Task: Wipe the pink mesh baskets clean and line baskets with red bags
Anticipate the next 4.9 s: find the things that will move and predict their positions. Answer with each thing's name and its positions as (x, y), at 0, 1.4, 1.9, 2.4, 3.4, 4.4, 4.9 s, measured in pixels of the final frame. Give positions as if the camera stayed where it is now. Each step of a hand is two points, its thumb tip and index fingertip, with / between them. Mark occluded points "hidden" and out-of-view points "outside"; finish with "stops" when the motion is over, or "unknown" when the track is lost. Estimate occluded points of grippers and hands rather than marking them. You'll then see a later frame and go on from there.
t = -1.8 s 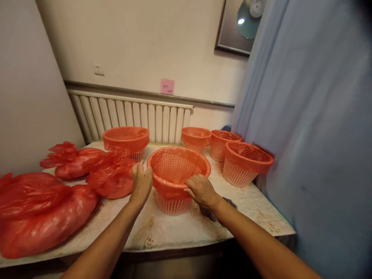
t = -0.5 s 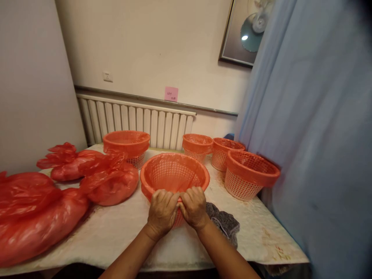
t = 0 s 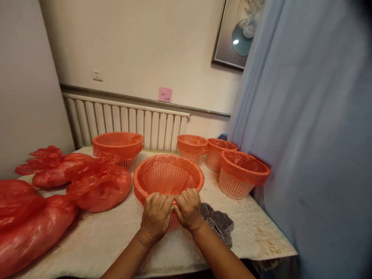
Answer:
left hand: (172, 205)/(174, 197) (165, 208)/(162, 212) (157, 199)/(155, 205) (168, 207)/(165, 212) (166, 203)/(163, 208) (160, 200)/(158, 206) (165, 207)/(165, 208)
right hand: (173, 206)/(176, 202) (164, 209)/(167, 213) (190, 203)/(190, 198) (170, 209)/(173, 209) (182, 205)/(183, 201) (192, 204)/(189, 197) (166, 207)/(171, 209)

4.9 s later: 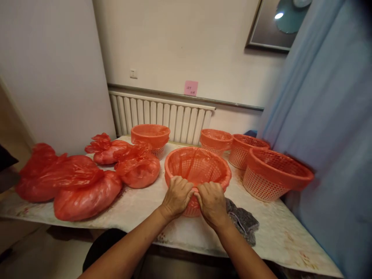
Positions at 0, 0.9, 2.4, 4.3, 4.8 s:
right hand: (195, 192)/(198, 194) (197, 191)/(199, 192) (230, 187)/(232, 171) (219, 194)/(216, 184) (188, 197)/(187, 196)

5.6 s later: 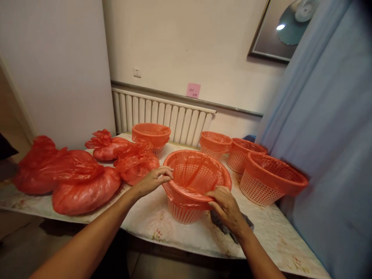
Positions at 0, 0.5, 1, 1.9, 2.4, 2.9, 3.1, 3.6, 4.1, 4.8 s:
left hand: (171, 178)/(172, 180) (169, 181)/(172, 181) (169, 181)/(170, 181) (171, 181)/(172, 182) (169, 180)/(175, 181) (190, 194)/(188, 198) (187, 191)/(185, 196) (194, 204)/(195, 196) (194, 197)/(189, 197) (192, 193)/(187, 196)
right hand: (209, 201)/(207, 199) (216, 195)/(215, 200) (212, 198)/(212, 198) (201, 197)/(198, 190) (199, 197)/(200, 201) (201, 197)/(203, 202) (212, 196)/(215, 201) (204, 197)/(205, 203) (213, 196)/(213, 199) (214, 196)/(212, 199)

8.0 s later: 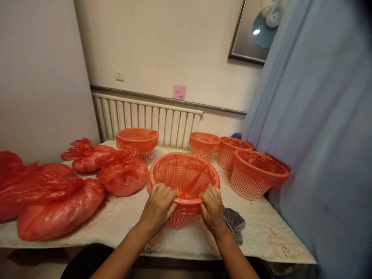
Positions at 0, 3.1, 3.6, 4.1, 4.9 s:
pink mesh basket with red liner: (184, 189) (211, 167) (215, 167) (216, 163) (216, 163)
right hand: (201, 198)/(198, 201) (220, 165)/(218, 166) (203, 167)/(199, 162) (169, 159)/(166, 156) (111, 153)/(108, 148)

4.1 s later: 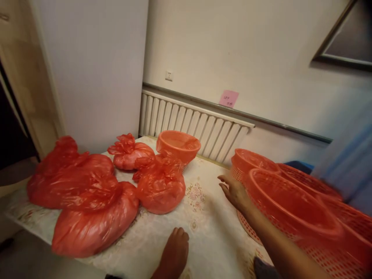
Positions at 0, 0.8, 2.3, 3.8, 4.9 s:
lined pink basket holding white paper: (177, 149) (177, 149) (180, 150) (216, 226) (218, 249)
tied round red plastic bag: (161, 187) (161, 187) (160, 189) (156, 177) (156, 177)
left hand: (183, 243)/(188, 246) (188, 242)/(191, 240) (179, 221)/(179, 207) (172, 234)/(170, 237) outside/(193, 266)
right hand: (222, 184)/(218, 178) (154, 156)/(152, 148) (179, 155)/(180, 152) (261, 267)/outside outside

